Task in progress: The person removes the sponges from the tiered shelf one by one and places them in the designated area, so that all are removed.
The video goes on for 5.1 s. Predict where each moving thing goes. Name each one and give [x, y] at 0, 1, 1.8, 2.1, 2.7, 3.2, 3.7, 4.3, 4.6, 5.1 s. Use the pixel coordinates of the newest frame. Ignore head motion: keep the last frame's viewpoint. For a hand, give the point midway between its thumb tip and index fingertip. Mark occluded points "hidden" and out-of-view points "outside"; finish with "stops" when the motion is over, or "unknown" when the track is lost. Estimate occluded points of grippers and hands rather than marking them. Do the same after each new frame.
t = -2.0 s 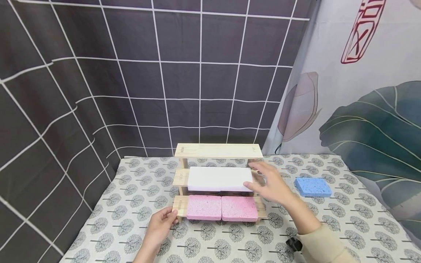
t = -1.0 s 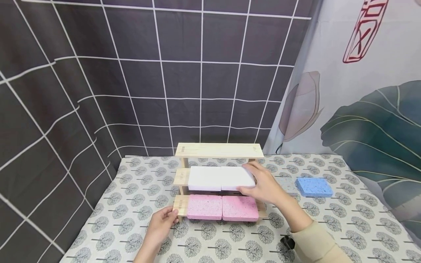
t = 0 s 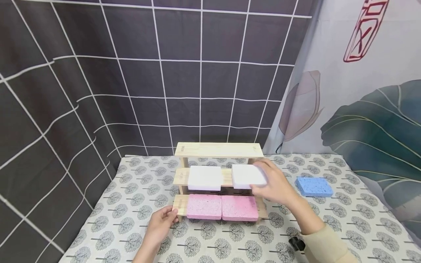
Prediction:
white sponge: [249, 176] [269, 179] [281, 181] [287, 183] [289, 190] [289, 197] [287, 207] stops
right hand: [256, 176] [277, 180] [289, 181] [294, 184] [297, 193] [296, 199] [294, 209] [294, 207] [295, 201] [294, 186]

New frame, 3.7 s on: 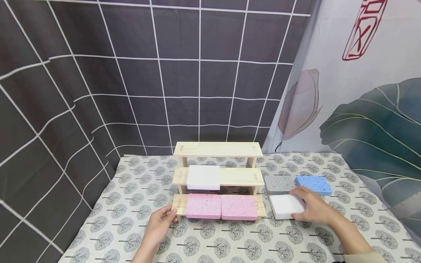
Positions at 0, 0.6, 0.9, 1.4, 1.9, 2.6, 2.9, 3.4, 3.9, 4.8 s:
right hand: [294, 207] [294, 206] [294, 200] [293, 185] [284, 180] [263, 179] [254, 179] [245, 176] [236, 175] [222, 174]

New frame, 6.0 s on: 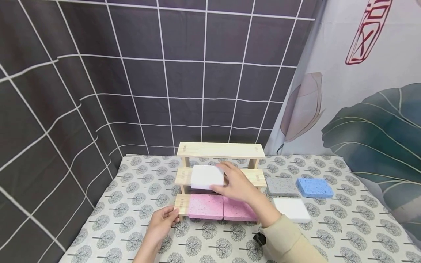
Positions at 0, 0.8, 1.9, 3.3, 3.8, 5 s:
white sponge: [207, 177] [217, 177] [238, 179] [263, 185] [272, 186] [289, 188]
right hand: [215, 175] [224, 178] [245, 179] [273, 185] [281, 187] [301, 189]

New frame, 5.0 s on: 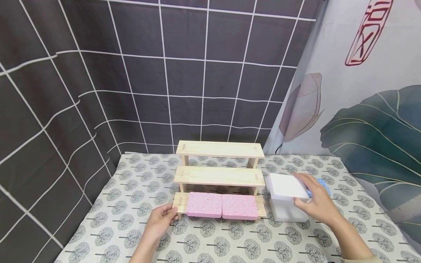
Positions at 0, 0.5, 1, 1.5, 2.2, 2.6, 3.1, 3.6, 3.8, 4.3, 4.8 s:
white sponge: [287, 187] [296, 191] [303, 195] [309, 199] [321, 204] [326, 206] [326, 208] stops
right hand: [299, 188] [306, 192] [311, 196] [317, 201] [330, 206] [335, 208] [336, 209] [339, 210] [339, 209] [337, 198] [322, 191]

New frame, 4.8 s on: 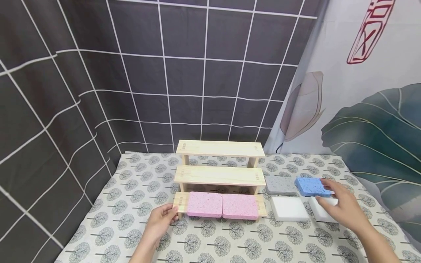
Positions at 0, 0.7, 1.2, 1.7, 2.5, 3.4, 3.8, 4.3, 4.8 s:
right hand: [323, 190] [304, 188] [292, 189] [286, 187] [274, 191] [260, 201] [255, 202] [248, 205] [247, 207]

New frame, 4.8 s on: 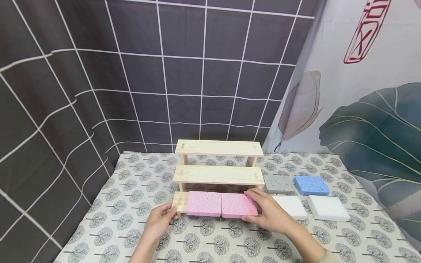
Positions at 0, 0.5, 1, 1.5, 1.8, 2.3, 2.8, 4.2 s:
pink sponge: [239, 205] [245, 206] [250, 206] [257, 208] [262, 210] [270, 215] [275, 221] [295, 230]
right hand: [246, 206] [252, 206] [257, 207] [264, 209] [270, 211] [277, 217] [282, 224] [303, 234]

